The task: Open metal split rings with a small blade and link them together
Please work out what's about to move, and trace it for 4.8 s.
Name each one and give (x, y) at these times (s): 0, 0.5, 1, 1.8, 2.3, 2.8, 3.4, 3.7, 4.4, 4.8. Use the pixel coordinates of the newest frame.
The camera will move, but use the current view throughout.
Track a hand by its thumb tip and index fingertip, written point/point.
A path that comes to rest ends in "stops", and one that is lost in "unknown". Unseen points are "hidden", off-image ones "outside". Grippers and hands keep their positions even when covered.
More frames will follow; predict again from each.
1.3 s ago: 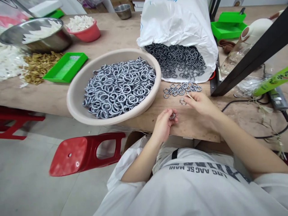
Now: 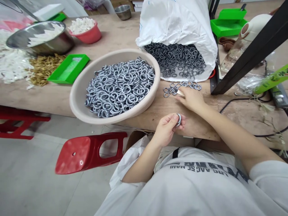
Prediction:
small blade with pale handle: (180, 92) (190, 108) (195, 108) (177, 104) (198, 113) (196, 121) (166, 96) (187, 107) (198, 121) (195, 122)
metal split ring: hidden (181, 112) (186, 115) (172, 121) hidden hidden hidden hidden hidden hidden
metal split ring: hidden (176, 105) (176, 105) (183, 112) (188, 118) (189, 118) (171, 121) hidden hidden hidden
metal split ring: (166, 95) (166, 95) (166, 95) (166, 95) (166, 95) (166, 95) (172, 104) (177, 110) (186, 118) (185, 119)
left hand: (179, 115)/(183, 118) (180, 108)/(181, 113) (188, 113)/(185, 122) (172, 116)/(175, 115) (186, 113)/(188, 122) (190, 113)/(187, 124) (169, 116)/(173, 113) (174, 109)/(181, 115) (190, 114)/(189, 123) (187, 111)/(185, 124)
right hand: (177, 97)/(180, 94) (181, 106)/(183, 111) (190, 112)/(188, 113) (177, 106)/(178, 104) (190, 112)/(190, 116) (195, 125)/(204, 132) (167, 99)/(167, 94) (179, 107)/(179, 109) (189, 124)/(190, 117) (194, 124)/(196, 128)

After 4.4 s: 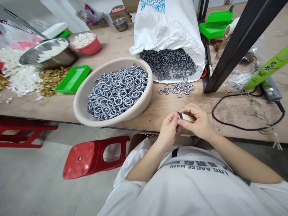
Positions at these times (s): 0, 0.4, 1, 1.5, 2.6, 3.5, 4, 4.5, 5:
small blade with pale handle: (186, 118) (184, 119) (177, 94) (184, 111) (172, 120) (159, 94) (189, 100) (195, 109) (189, 115)
metal split ring: (178, 116) (177, 117) (168, 116) hidden hidden hidden hidden hidden hidden
metal split ring: hidden hidden hidden (177, 115) (167, 115) hidden hidden hidden hidden
metal split ring: hidden hidden hidden hidden hidden hidden (180, 104) (186, 114) (186, 112)
left hand: (179, 112)/(180, 120) (176, 109)/(176, 122) (165, 111)/(167, 114) (174, 110)/(176, 119) (166, 110)/(167, 120) (119, 88)/(121, 95) (126, 87)/(121, 88) (185, 109)/(186, 121) (185, 108)/(184, 121)
right hand: (178, 121)/(180, 115) (183, 121)/(186, 124) (177, 96)/(179, 95) (178, 110)/(179, 114) (169, 123)/(176, 128) (160, 94)/(162, 93) (182, 101)/(184, 106) (188, 110)/(188, 111) (188, 118)/(191, 122)

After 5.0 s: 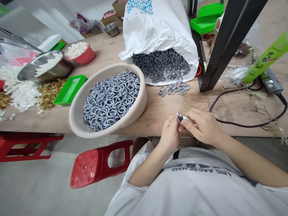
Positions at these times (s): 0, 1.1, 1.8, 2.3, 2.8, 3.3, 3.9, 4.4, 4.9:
small blade with pale handle: (184, 118) (164, 92) (180, 113) (178, 120) (165, 97) (162, 100) (183, 111) (182, 120) (166, 117)
metal split ring: (180, 116) (156, 117) hidden hidden hidden hidden hidden hidden hidden
metal split ring: hidden hidden (173, 115) (172, 117) (163, 119) (153, 123) hidden hidden hidden
metal split ring: hidden (148, 98) (148, 98) (148, 98) (148, 98) (160, 106) (179, 119) (177, 116) (162, 115)
left hand: (178, 112)/(179, 125) (155, 112)/(159, 111) (169, 112)/(175, 118) (168, 112)/(172, 121) (159, 116)/(164, 121) (153, 115)/(154, 118) (178, 112)/(180, 122) (175, 113)/(175, 124) (159, 113)/(162, 124)
right hand: (183, 122)/(187, 125) (163, 93)/(164, 93) (171, 117)/(173, 114) (176, 125)/(180, 126) (161, 102)/(164, 100) (163, 100)/(164, 100) (177, 112)/(179, 111) (181, 123)/(187, 128) (162, 121)/(169, 122)

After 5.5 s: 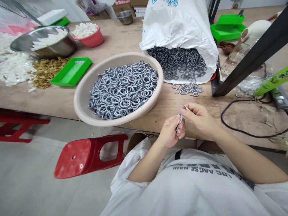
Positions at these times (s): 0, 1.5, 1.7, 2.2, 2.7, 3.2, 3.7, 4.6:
small blade with pale handle: (187, 109) (192, 112) (192, 114) (192, 113) (192, 123) (189, 114) (173, 87) (198, 113)
metal split ring: (180, 118) (184, 122) (182, 121) (184, 121) (184, 120) (191, 132) (172, 120) hidden
left hand: (180, 114)/(180, 127) (183, 118)/(182, 131) (183, 117)/(182, 130) (184, 117)/(182, 130) (183, 116)/(182, 129) (187, 124)/(184, 137) (175, 115)/(177, 116) (186, 108)/(186, 119)
right hand: (181, 112)/(185, 118) (184, 115)/(186, 119) (183, 116)/(184, 118) (185, 117)/(184, 118) (188, 125)/(195, 130) (190, 117)/(196, 126) (173, 89)/(176, 88) (195, 115)/(196, 117)

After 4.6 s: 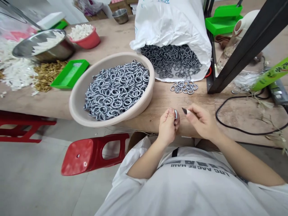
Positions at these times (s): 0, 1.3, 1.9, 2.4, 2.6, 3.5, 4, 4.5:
small blade with pale handle: (188, 112) (181, 99) (191, 103) (185, 117) (194, 101) (187, 94) (191, 113) (186, 122)
metal split ring: hidden (173, 107) (181, 111) (181, 112) (185, 119) (172, 116) hidden hidden
left hand: (174, 107)/(176, 118) (167, 105)/(174, 110) (182, 107)/(182, 118) (180, 108)/(180, 120) (183, 112)/(182, 124) (175, 105)/(175, 109) (181, 108)/(183, 116) (179, 109)/(181, 121)
right hand: (184, 114)/(186, 116) (173, 99)/(173, 105) (185, 107)/(185, 108) (182, 121)/(189, 122) (193, 104)/(196, 111) (186, 97)/(186, 96) (183, 118)/(183, 110) (185, 125)/(190, 129)

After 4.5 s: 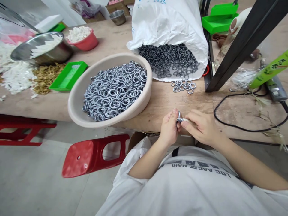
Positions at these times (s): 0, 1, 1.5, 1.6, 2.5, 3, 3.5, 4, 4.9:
small blade with pale handle: (184, 120) (183, 121) (191, 91) (191, 93) (182, 118) (190, 98) (191, 96) (192, 111) (193, 116)
metal split ring: (179, 115) (178, 116) (177, 115) (172, 118) hidden hidden hidden hidden hidden
metal split ring: hidden hidden hidden hidden (178, 112) (177, 116) (171, 118) hidden hidden
metal split ring: hidden hidden hidden hidden hidden hidden hidden (181, 112) (188, 121)
left hand: (177, 108)/(179, 120) (177, 110)/(178, 122) (175, 110)/(179, 113) (174, 109)/(177, 108) (177, 106)/(178, 117) (178, 110)/(177, 121) (173, 108)/(174, 111) (184, 110)/(185, 115) (191, 123)/(189, 130)
right hand: (183, 124)/(188, 127) (181, 123)/(187, 128) (190, 94)/(192, 91) (187, 96)/(188, 96) (181, 122)/(186, 125) (188, 97)/(190, 98) (193, 97)/(195, 97) (184, 114)/(184, 110) (190, 116)/(199, 121)

